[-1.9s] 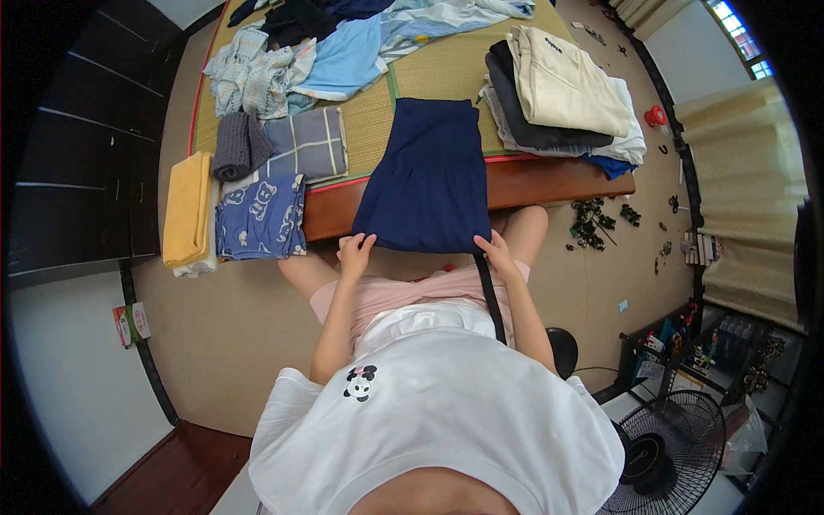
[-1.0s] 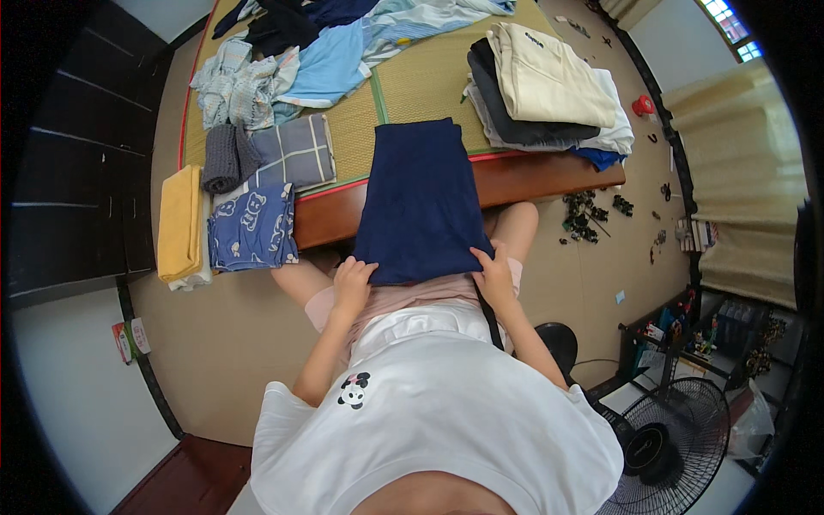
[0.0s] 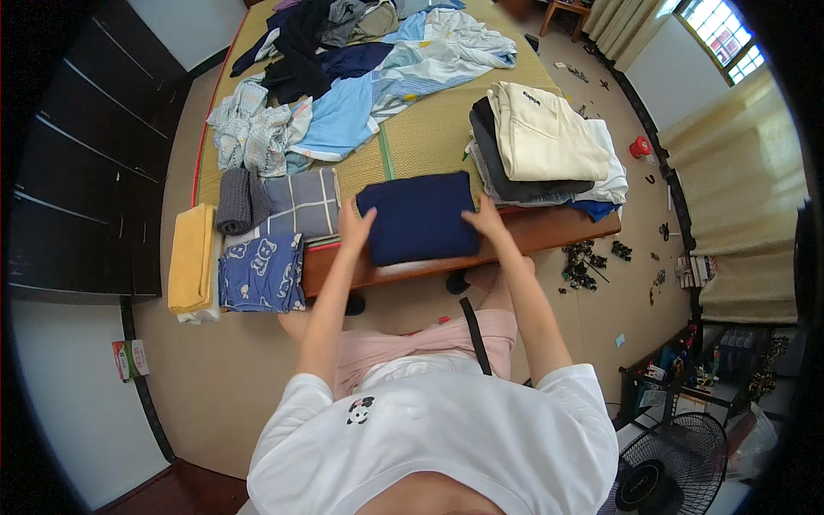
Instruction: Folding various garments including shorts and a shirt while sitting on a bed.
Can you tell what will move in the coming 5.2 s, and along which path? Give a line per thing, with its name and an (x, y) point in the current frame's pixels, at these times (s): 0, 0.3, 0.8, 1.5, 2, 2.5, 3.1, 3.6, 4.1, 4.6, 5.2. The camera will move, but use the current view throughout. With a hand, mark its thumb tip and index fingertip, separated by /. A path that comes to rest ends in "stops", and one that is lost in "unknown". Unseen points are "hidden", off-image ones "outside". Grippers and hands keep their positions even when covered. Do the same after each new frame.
navy blue trousers: (420, 219) (411, 214) (417, 231) (369, 259) (364, 255) (391, 260) (420, 213) (400, 249) (392, 245) (383, 248) (375, 243)
left hand: (373, 212)/(352, 199) (389, 267)/(396, 270) (404, 255)/(401, 252) (328, 268)/(326, 269) (335, 260)/(355, 257) (347, 262)/(361, 261) (378, 259)/(387, 257) (348, 265)/(353, 259) (336, 257)/(325, 236) (322, 256)/(303, 247) (372, 239)/(373, 238)
right hand: (462, 217)/(477, 197) (451, 244)/(465, 236) (435, 290)/(434, 290) (399, 259)/(398, 253) (366, 254)/(347, 259) (417, 252)/(403, 247) (359, 245)/(355, 216) (360, 286)/(362, 266) (471, 228)/(482, 225) (446, 246)/(453, 240) (453, 233)/(452, 225)

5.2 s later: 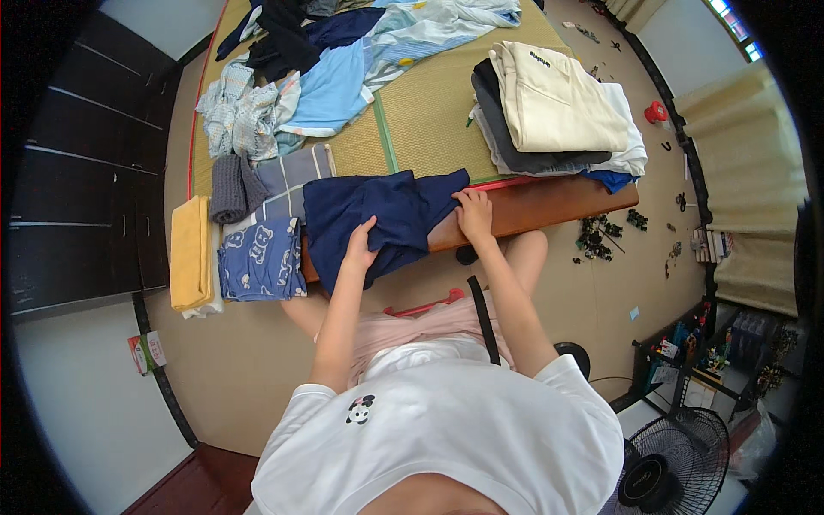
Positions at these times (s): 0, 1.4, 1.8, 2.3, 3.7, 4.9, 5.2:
navy blue trousers: (381, 219) (398, 224) (394, 225) (397, 225) (406, 224) stops
left hand: (377, 215)/(379, 214) (376, 202)/(382, 201) (446, 218)/(448, 217) (470, 257)/(470, 233) (374, 276)/(366, 272) (368, 270)/(376, 272) (402, 283)/(401, 295)
right hand: (463, 206)/(462, 199) (470, 219)/(480, 217) (482, 220)/(487, 221) (475, 205)/(487, 197) (482, 236)/(493, 240) (483, 244)/(494, 228) (487, 239)/(487, 234)

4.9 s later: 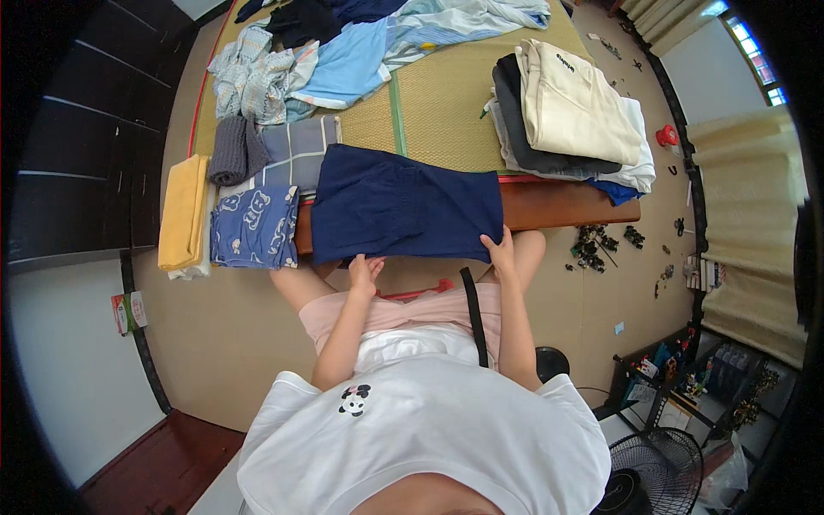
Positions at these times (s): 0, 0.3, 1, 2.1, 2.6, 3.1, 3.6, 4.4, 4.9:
navy blue trousers: (404, 206) (410, 207) (410, 203) (437, 206) (413, 201) (411, 210) (402, 213) (382, 209) (366, 178)
left hand: (361, 249)/(370, 252) (395, 266)/(392, 277) (392, 230)/(415, 207) (435, 249)/(441, 219) (416, 212)/(397, 210) (436, 172)/(416, 155) (426, 171)/(417, 165) (398, 228)/(385, 211) (371, 197)/(392, 183)
right hand: (481, 237)/(494, 223) (486, 232)/(486, 227) (493, 203)/(497, 199) (513, 215)/(509, 200) (413, 244)/(418, 219) (455, 263)/(455, 243) (441, 263)/(440, 256) (402, 217)/(407, 203) (392, 216)/(385, 188)

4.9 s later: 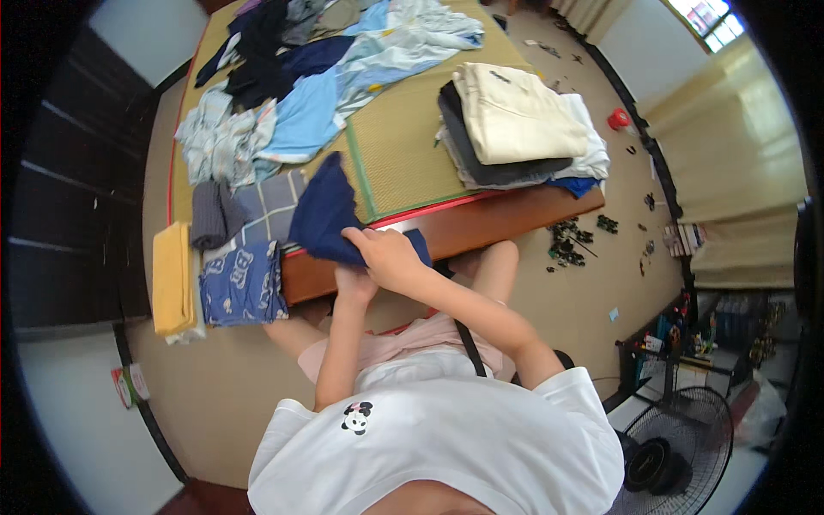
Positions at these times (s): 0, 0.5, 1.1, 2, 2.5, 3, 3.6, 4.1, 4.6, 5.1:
navy blue trousers: (342, 223) (502, 49) (520, 111) stops
left hand: (350, 240)/(367, 224) (479, 63)/(490, 54) (486, 98)/(480, 93) (496, 156)/(487, 154) (505, 163)/(501, 158) (502, 173)/(492, 168) (432, 197)/(429, 191) (361, 237)/(349, 225) (368, 246)/(354, 233) (371, 246)/(358, 234)
right hand: (372, 253)/(361, 228) (539, 88)/(522, 61) (543, 155)/(531, 135) (583, 155)/(580, 153) (586, 160)/(583, 161) (583, 163)/(578, 162) (593, 197)/(593, 191) (391, 157)/(389, 154) (333, 87)/(332, 79) (341, 70)/(338, 63)

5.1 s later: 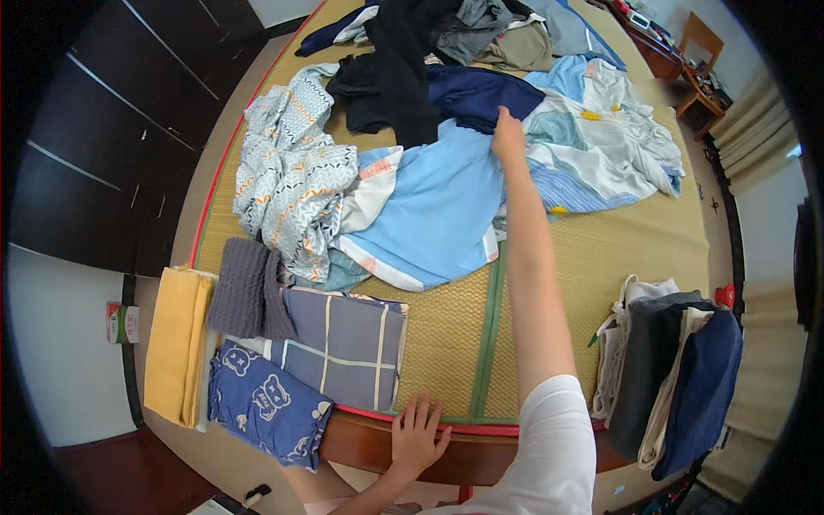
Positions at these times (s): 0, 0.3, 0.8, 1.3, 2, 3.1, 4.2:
navy blue trousers: (482, 98) (481, 100) (500, 191) (500, 404) (464, 471) (437, 454) (438, 500)
left hand: (446, 429)/(437, 405) (447, 429)/(438, 406) (443, 422)/(434, 400) (439, 420)/(431, 410) (407, 501)/(404, 486) (290, 421)/(287, 419) (365, 456)/(364, 412)
right hand: (499, 127)/(498, 114) (501, 133)/(498, 125) (493, 281)/(488, 274) (501, 468)/(513, 459) outside (559, 505)/(560, 499) (540, 469)/(544, 423)

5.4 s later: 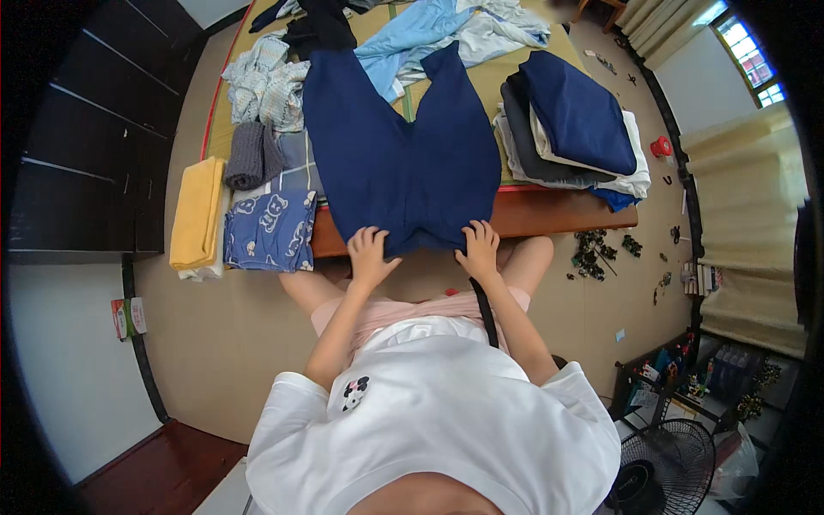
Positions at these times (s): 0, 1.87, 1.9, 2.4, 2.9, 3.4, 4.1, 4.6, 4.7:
left hand: (397, 261)/(386, 234) (413, 225)/(411, 225) (413, 225)/(411, 225) (416, 232)/(414, 231) (415, 238)/(412, 237) (416, 239)/(414, 237) (416, 235)/(416, 227) (420, 198)/(419, 191) (424, 193)/(421, 187)
right hand: (460, 252)/(464, 229) (429, 246)/(428, 238) (429, 246)/(428, 239) (428, 252)/(426, 243) (432, 260)/(427, 250) (426, 247)/(428, 240) (423, 236)/(430, 224) (427, 223)/(437, 202) (430, 218)/(441, 193)

